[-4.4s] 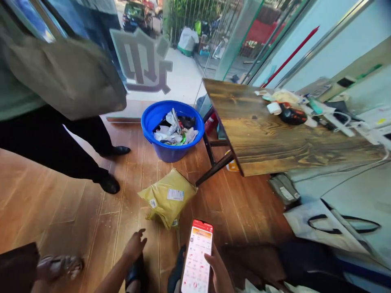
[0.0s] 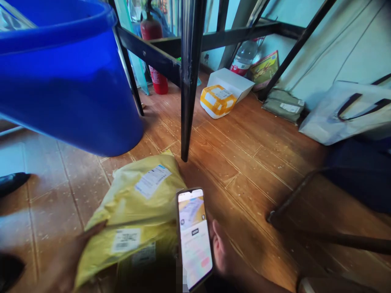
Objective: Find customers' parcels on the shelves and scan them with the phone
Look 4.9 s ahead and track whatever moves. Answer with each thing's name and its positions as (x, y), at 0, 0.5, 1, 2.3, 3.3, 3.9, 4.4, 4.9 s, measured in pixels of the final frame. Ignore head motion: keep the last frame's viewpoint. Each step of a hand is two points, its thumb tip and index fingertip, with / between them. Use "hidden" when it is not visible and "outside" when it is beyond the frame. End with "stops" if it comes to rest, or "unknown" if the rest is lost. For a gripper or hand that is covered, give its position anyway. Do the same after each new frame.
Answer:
smartphone: (194, 238) (208, 227) hidden outside (134, 291) (151, 255) (157, 252) (162, 251)
yellow mailer bag labeled 3042: (136, 210) (117, 206) (119, 194) (115, 197) (117, 197) (113, 212) stops
left hand: (105, 222)/(114, 231) (140, 273)/(151, 253) (117, 209)/(109, 207) (118, 210)/(112, 209) (121, 208)/(115, 206) (128, 219)/(127, 243) (126, 215)/(127, 213) (142, 226)/(141, 201)
right hand: (212, 216)/(193, 206) (220, 215)/(203, 210) unknown

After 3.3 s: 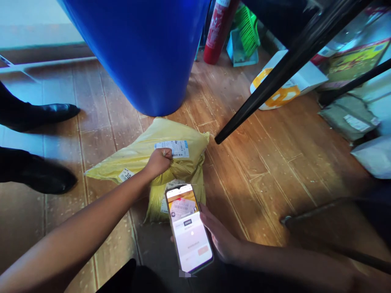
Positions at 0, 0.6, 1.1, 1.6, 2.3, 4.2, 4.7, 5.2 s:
smartphone: (189, 228) (204, 208) (213, 208) (214, 208) (216, 209) hidden hidden hidden
yellow mailer bag labeled 3042: (156, 152) (152, 166) stops
left hand: (166, 163)/(163, 159) (188, 173)/(181, 191) (176, 169)/(174, 168) (182, 183)/(182, 163) (180, 213)/(186, 180) unknown
right hand: (200, 211)/(184, 205) (214, 194)/(200, 186) (227, 195)/(210, 188) unknown

